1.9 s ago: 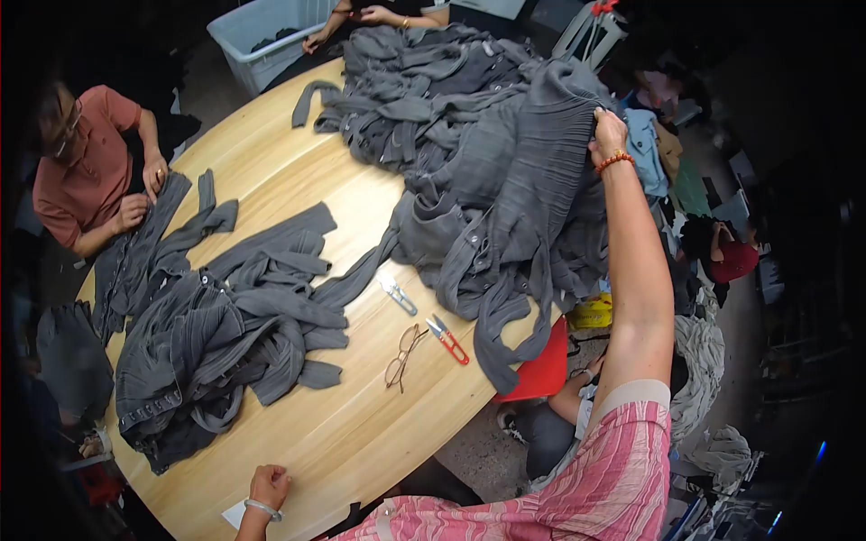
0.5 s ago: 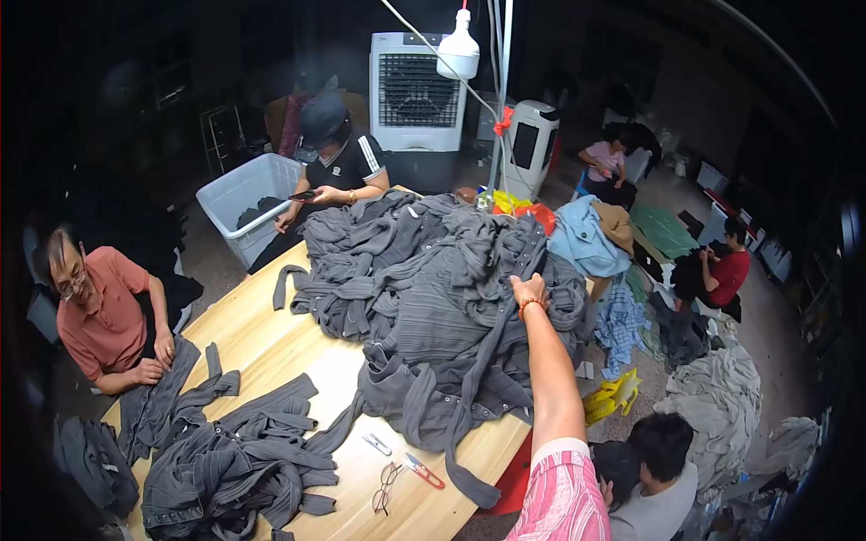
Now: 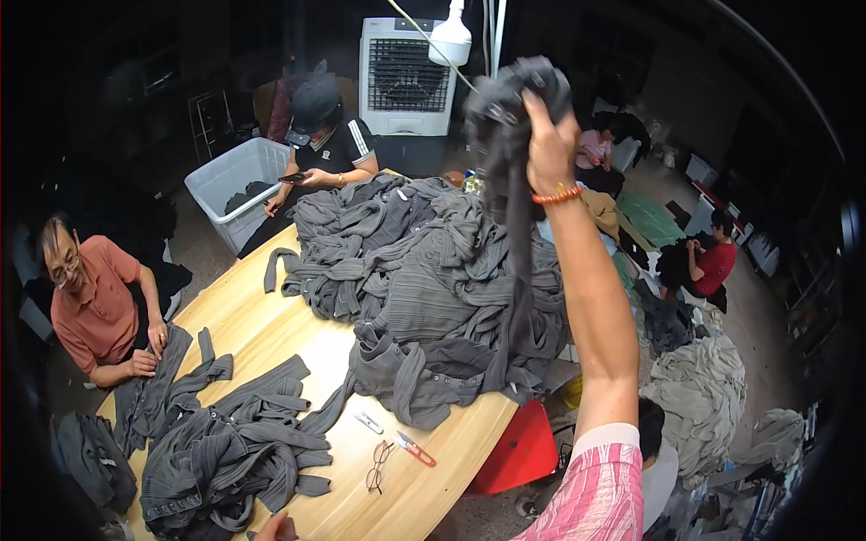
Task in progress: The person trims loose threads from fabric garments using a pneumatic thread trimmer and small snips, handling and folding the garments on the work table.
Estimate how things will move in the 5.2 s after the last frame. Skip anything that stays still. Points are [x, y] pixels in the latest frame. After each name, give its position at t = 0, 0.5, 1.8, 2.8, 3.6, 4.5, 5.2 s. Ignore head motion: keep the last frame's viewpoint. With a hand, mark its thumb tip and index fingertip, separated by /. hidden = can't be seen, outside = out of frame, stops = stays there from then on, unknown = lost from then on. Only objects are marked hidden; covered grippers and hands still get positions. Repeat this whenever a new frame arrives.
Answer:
gray ribbed garment: [511, 142] [100, 409] hidden [259, 540] stops
gray ribbed garment with hooks: [433, 291] hidden [434, 216] [151, 388] hidden outside outside
red thread snips: [417, 450] [417, 450] [417, 450] [417, 450] [417, 450] [413, 442] outside
left hand: [299, 538]/[284, 513] [205, 413]/[107, 324] outside/[234, 527] [52, 354]/[71, 323] unknown

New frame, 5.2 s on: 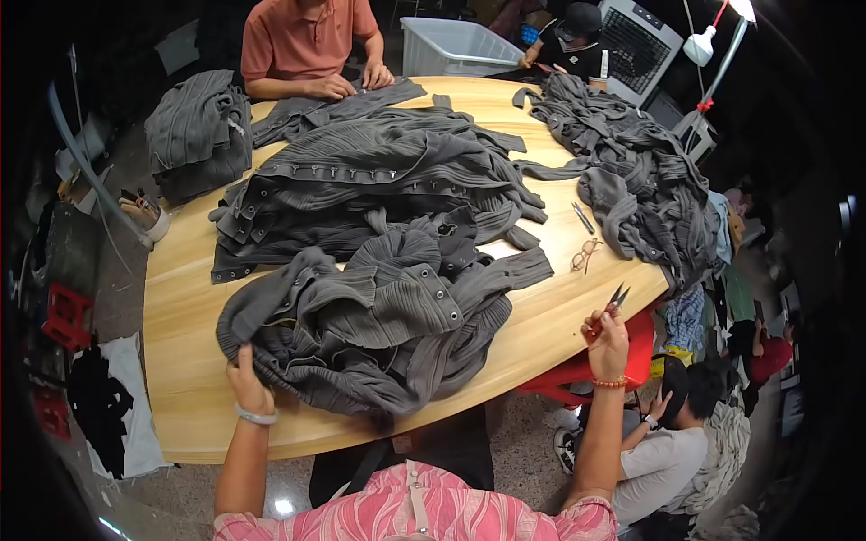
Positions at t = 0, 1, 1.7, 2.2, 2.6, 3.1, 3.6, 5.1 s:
gray ribbed garment with hooks: [338, 325] [300, 367] [281, 383] [343, 450] [377, 425] [336, 406] [371, 405] [399, 455]
red thread snips: [608, 312] [360, 381] [373, 427] [388, 473] [523, 365] [527, 301] [573, 297] hidden
left hand: [244, 344]/[247, 333] [269, 339]/[254, 315] [275, 404]/[272, 411] [344, 493]/[366, 457] [263, 404]/[260, 399] [190, 390]/[176, 389] [193, 391]/[189, 383] [344, 485]/[364, 478]
right hand: [608, 313]/[607, 306] [361, 388]/[345, 355] [352, 430]/[339, 391] [380, 494]/[357, 478] [496, 384]/[500, 361] [504, 323]/[528, 316] [547, 310]/[548, 309] [472, 420]/[440, 427]

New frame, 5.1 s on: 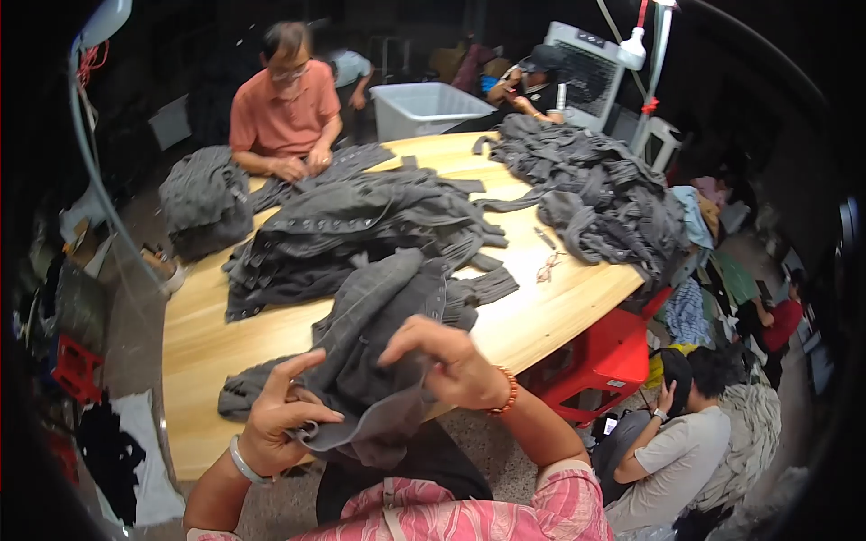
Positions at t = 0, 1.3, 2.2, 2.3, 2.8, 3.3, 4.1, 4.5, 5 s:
gray ribbed garment with hooks: [365, 392] [380, 281] [350, 342] [338, 337] [341, 346] [328, 353] [308, 341] stops
red thread snips: hidden hidden [467, 301] [471, 303] [489, 312] [507, 320] [275, 387] [270, 404] [294, 402]
left hand: [327, 431]/[339, 415] [140, 126]/[137, 108] [226, 341]/[229, 341] [209, 337]/[213, 338] [234, 368]/[244, 373] [246, 383]/[240, 373] [247, 394]/[235, 374] stops
right hand: [421, 365]/[389, 358] [520, 241]/[525, 200] [473, 290]/[454, 272] [488, 280]/[469, 265] [512, 329]/[492, 320] [500, 322]/[492, 308] [270, 393]/[257, 373] [278, 393]/[261, 383] [293, 406]/[284, 395]

